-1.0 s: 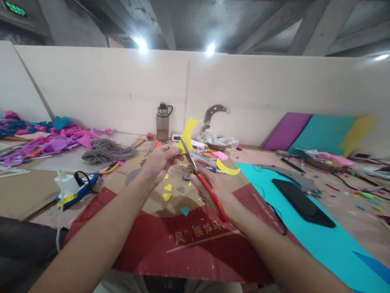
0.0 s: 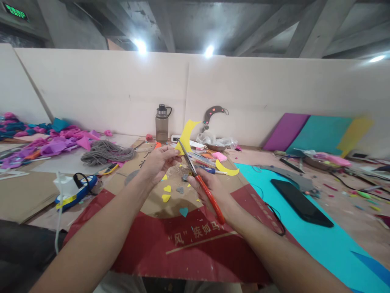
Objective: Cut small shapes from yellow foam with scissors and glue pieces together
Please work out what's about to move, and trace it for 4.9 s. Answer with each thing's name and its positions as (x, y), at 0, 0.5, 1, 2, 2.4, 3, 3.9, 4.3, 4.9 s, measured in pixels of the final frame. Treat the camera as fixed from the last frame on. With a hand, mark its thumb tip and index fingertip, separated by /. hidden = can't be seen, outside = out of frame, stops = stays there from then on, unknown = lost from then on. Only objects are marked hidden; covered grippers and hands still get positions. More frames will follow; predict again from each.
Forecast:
red-handled scissors: (199, 178) (199, 179) (199, 182) (205, 169) (219, 161) (208, 170) (195, 180) stops
curved yellow foam strip: (186, 136) (185, 137) (184, 138) (185, 183) stops
small yellow foam piece: hidden hidden (175, 152) (189, 180) (197, 170) (192, 160) (183, 153) stops
left hand: (181, 151)/(177, 154) (180, 152)/(177, 154) (175, 153)/(170, 155) (191, 182)/(186, 183) (199, 172)/(195, 174) (194, 160)/(190, 164) (184, 155)/(181, 155) stops
right hand: (186, 181)/(190, 183) (186, 181)/(191, 185) (184, 184)/(192, 188) (190, 176)/(194, 164) (200, 165)/(207, 157) (195, 171)/(197, 157) (185, 181)/(183, 169) (185, 179)/(183, 170) (183, 182)/(183, 173)

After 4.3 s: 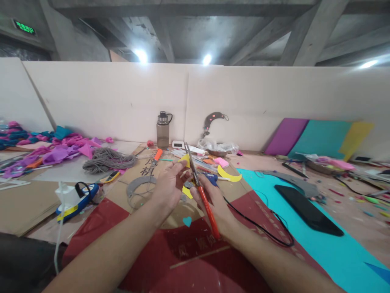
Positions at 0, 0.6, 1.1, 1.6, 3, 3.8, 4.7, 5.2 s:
right hand: (189, 187)/(187, 177) (187, 191)/(186, 181) (187, 192)/(187, 183) (187, 192)/(186, 181) (188, 191)/(187, 178) (189, 190)/(187, 178) (191, 189)/(191, 187) (191, 188)/(193, 190)

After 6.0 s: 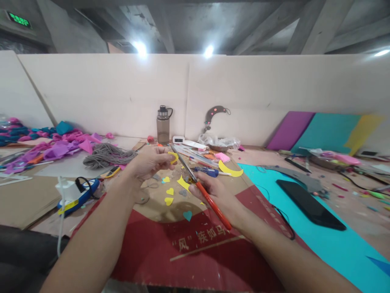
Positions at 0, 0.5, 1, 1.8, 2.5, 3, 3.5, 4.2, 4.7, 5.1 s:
red-handled scissors: (199, 185) (197, 186) (202, 176) (216, 166) (206, 174) (201, 179) stops
small yellow foam piece: (174, 157) (170, 160) (175, 164) (196, 172) (189, 156) (183, 151) stops
left hand: (177, 157)/(172, 161) (172, 162)/(169, 163) (179, 168)/(175, 167) (200, 177)/(195, 178) (191, 159)/(185, 163) (186, 155)/(182, 157) stops
right hand: (188, 191)/(190, 189) (188, 193)/(194, 194) (193, 182)/(193, 177) (200, 171)/(206, 162) (196, 173)/(195, 171) (192, 182)/(191, 183) unknown

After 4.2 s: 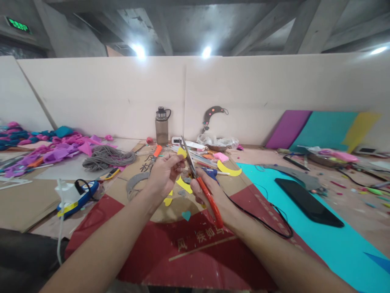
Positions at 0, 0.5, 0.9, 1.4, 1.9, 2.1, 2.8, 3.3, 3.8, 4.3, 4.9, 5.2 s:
small yellow foam piece: (182, 152) (182, 153) (181, 152) (179, 152) (177, 154) (177, 154) (178, 156) (180, 155) (179, 155) (176, 158) stops
left hand: (185, 156)/(182, 159) (184, 156)/(182, 159) (185, 156)/(181, 159) (183, 156)/(179, 157) (180, 157)/(177, 159) (179, 157)/(174, 160) (180, 158)/(175, 161) (183, 157)/(177, 162) (182, 159)/(177, 162) (178, 162)/(171, 163) stops
right hand: (189, 181)/(186, 177) (189, 181)/(188, 180) (188, 183)/(189, 181) (188, 181)/(191, 183) (190, 182)/(191, 184) (189, 186)/(195, 188) (188, 185)/(194, 187) (189, 182)/(189, 183) (190, 183)/(186, 180) (191, 185)/(198, 189) stops

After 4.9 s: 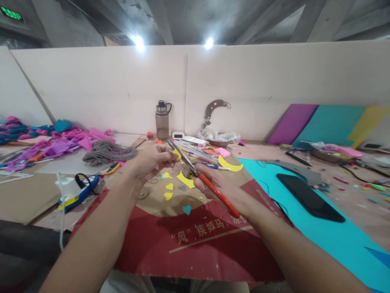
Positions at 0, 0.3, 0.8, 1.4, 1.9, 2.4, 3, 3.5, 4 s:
red-handled scissors: (200, 176) (201, 176) (201, 176) (198, 175) (220, 161) (222, 160) (215, 162) (203, 172) (203, 174)
small yellow foam piece: (177, 154) (177, 154) (177, 154) (176, 146) (195, 157) (202, 160) (198, 162) (180, 149) (179, 152)
left hand: (179, 157)/(171, 157) (178, 157)/(172, 158) (179, 157)/(172, 158) (178, 149)/(171, 153) (198, 160)/(190, 166) (202, 165)/(197, 169) (197, 162)/(193, 165) (179, 150)/(173, 151) (178, 154)/(170, 156)
right hand: (191, 182)/(198, 184) (191, 181)/(198, 184) (190, 182)/(199, 185) (187, 181)/(186, 171) (201, 164)/(209, 154) (203, 164)/(212, 154) (200, 166)/(204, 154) (193, 176)/(188, 172) (195, 177)/(183, 166)

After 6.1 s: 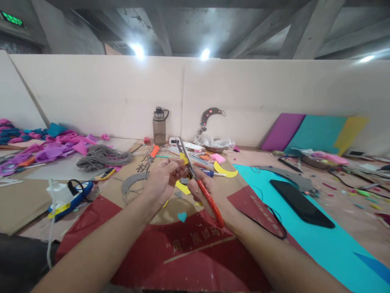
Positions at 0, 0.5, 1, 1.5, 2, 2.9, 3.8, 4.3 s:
red-handled scissors: (197, 180) (197, 180) (198, 181) (197, 181) (212, 167) (213, 166) (197, 182) (197, 181)
small yellow foam piece: (183, 159) (183, 159) (184, 159) (184, 159) (188, 165) (193, 169) (184, 158) (183, 158)
left hand: (185, 162)/(181, 165) (184, 161)/(181, 164) (185, 162)/(181, 164) (184, 162)/(181, 166) (188, 166)/(184, 171) (195, 170)/(191, 173) (184, 160)/(182, 160) (183, 160)/(182, 160)
right hand: (187, 179)/(180, 173) (189, 181)/(179, 173) (188, 181)/(180, 173) (186, 182)/(182, 174) (196, 170)/(201, 164) (200, 165)/(203, 162) (186, 183)/(184, 178) (185, 182)/(183, 179)

